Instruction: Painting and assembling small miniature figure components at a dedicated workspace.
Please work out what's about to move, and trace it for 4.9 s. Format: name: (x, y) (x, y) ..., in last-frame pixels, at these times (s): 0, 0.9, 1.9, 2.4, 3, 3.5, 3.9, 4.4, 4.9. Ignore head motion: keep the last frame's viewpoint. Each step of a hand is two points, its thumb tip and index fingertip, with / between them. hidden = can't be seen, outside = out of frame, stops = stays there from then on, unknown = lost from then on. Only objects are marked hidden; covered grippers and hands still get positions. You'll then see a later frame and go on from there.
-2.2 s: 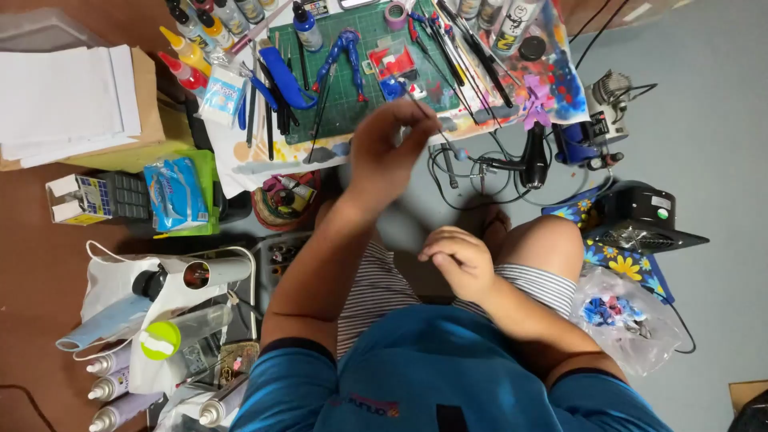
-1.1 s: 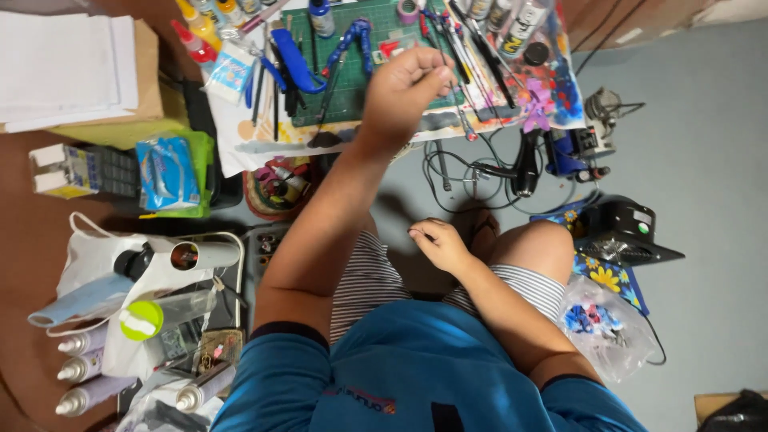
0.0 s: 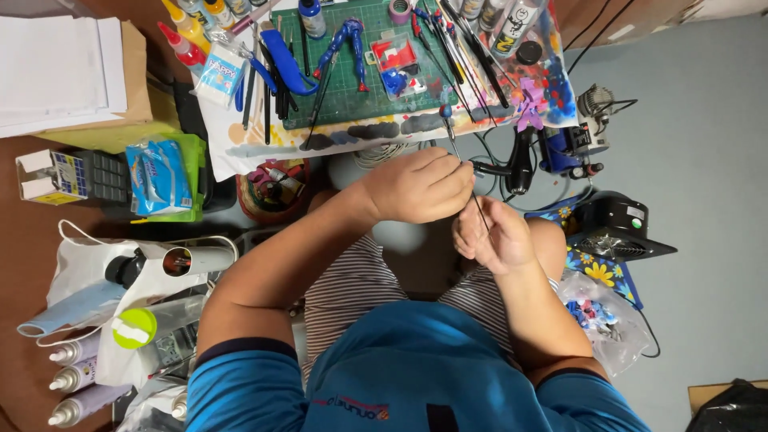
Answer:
clip stick with small red and blue figure part: (457, 151) (466, 157) (463, 157) (465, 159) (464, 161) (470, 169) (472, 170) (482, 169) (475, 158)
left hand: (469, 188)/(468, 181) (470, 163)/(467, 158) (463, 165)/(462, 161) (461, 162)/(464, 162) (458, 166)/(465, 167) (466, 169)/(471, 170) (470, 174)/(472, 169) (466, 176)/(463, 168) (465, 143)/(457, 149)
right hand: (497, 204)/(462, 215) (460, 200)/(444, 202) (455, 205)/(444, 204) (453, 206)/(445, 203) (453, 204)/(446, 200) (453, 202)/(446, 201) (450, 204)/(443, 202) (447, 200)/(441, 202) (453, 197)/(446, 191)

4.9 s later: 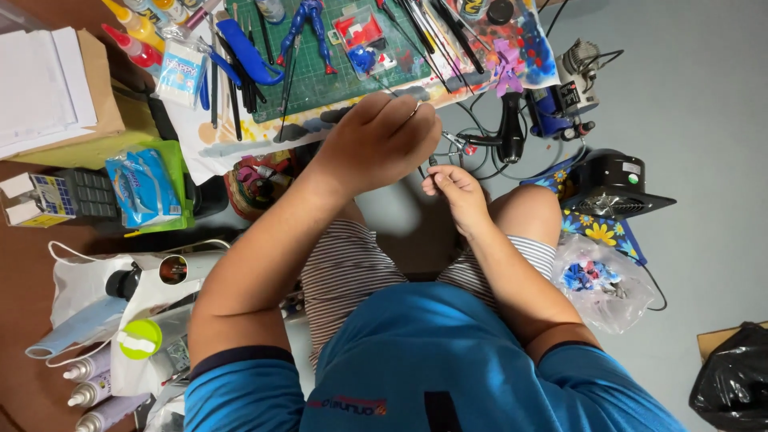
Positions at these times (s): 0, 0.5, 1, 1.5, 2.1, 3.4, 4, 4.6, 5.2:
left hand: (430, 117)/(422, 125) (431, 102)/(415, 121) (434, 103)/(418, 117) (429, 107)/(423, 112) (431, 108)/(422, 108) (424, 94)/(423, 102) (432, 100)/(432, 103) (440, 104)/(432, 104) (446, 116)/(441, 112)

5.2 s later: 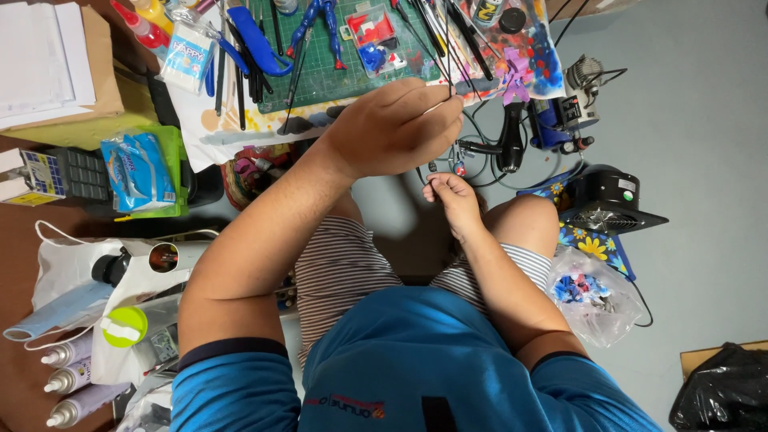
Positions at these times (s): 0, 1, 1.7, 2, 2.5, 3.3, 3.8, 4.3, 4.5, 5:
clip stick with small red and blue figure part: (456, 145) (471, 136) (477, 134) (477, 134) (477, 134) (463, 126) (459, 147) (444, 147) (443, 149) (446, 127)
left hand: (458, 120)/(454, 115) (453, 145)/(456, 141) (460, 149)/(462, 144) (461, 152)/(461, 146) (461, 152)/(462, 148) (439, 88)/(430, 124) (464, 105)/(445, 130) (439, 104)/(428, 129) (443, 105)/(428, 128) (441, 108)/(444, 111)
right hand: (435, 179)/(429, 180) (431, 182)/(427, 182) (427, 183)/(425, 186) (427, 183)/(426, 188) (427, 182)/(425, 186) (431, 183)/(425, 181) (475, 123)/(468, 126) (437, 124)/(451, 144) (440, 122)/(445, 135) (451, 116)/(448, 121)

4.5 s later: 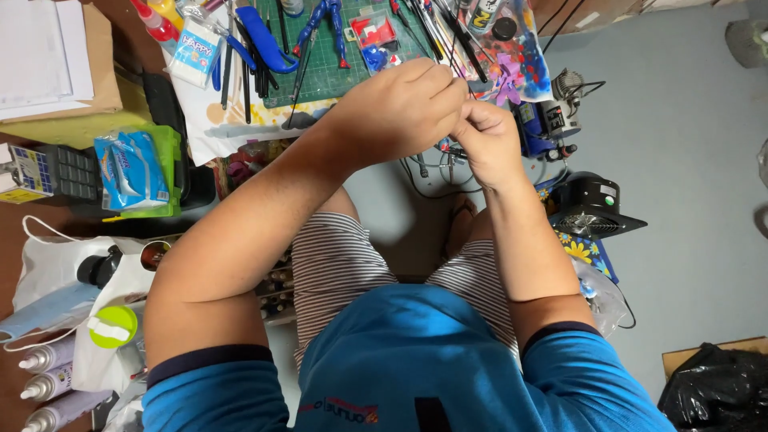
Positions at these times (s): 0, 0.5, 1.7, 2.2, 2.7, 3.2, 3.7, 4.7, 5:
clip stick with small red and blue figure part: (448, 139) (450, 120) (446, 110) (453, 120) (453, 129) (453, 133) (454, 129) (441, 146) (438, 148)
left hand: (452, 93)/(436, 116) (448, 99)/(450, 103) (438, 96)/(436, 103) (448, 125)/(444, 130) (432, 164)/(436, 156) (408, 147)/(430, 150) (434, 136)/(439, 126) (444, 152)/(442, 156) (445, 154)/(443, 157)
right hand: (443, 117)/(447, 129) (453, 111)/(450, 116) (477, 93)/(460, 111) (466, 118)/(459, 114) (462, 120)/(461, 122) (458, 130)/(457, 131) (472, 124)/(462, 122) (458, 137)/(457, 123) (489, 133)/(495, 117)

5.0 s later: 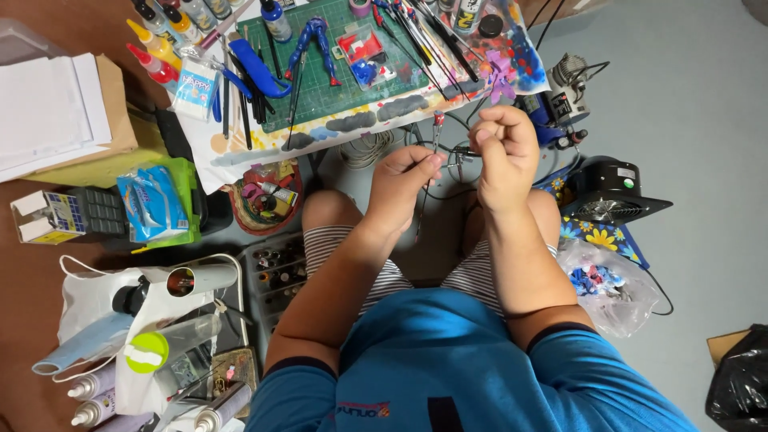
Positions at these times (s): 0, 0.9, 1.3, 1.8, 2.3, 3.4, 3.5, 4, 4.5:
clip stick with small red and blue figure part: (433, 151) (436, 151) (429, 151) (425, 118) (418, 68) (405, 163) (412, 156) (433, 120) (432, 99)
left hand: (440, 157)/(439, 160) (441, 156)/(442, 158) (435, 155)/(434, 158) (428, 125)/(429, 125) (380, 25)/(384, 68) (390, 106)/(378, 131) (398, 101)/(389, 124) (429, 70)/(415, 90) (424, 57)/(413, 73)
right hand: (482, 131)/(486, 114) (472, 144)/(463, 140) (597, 342)/(600, 364) (506, 291)/(509, 281) (420, 211)/(430, 218) (429, 223)/(439, 232) (434, 219)/(438, 227) (455, 212)/(450, 211) (461, 213)/(459, 211)

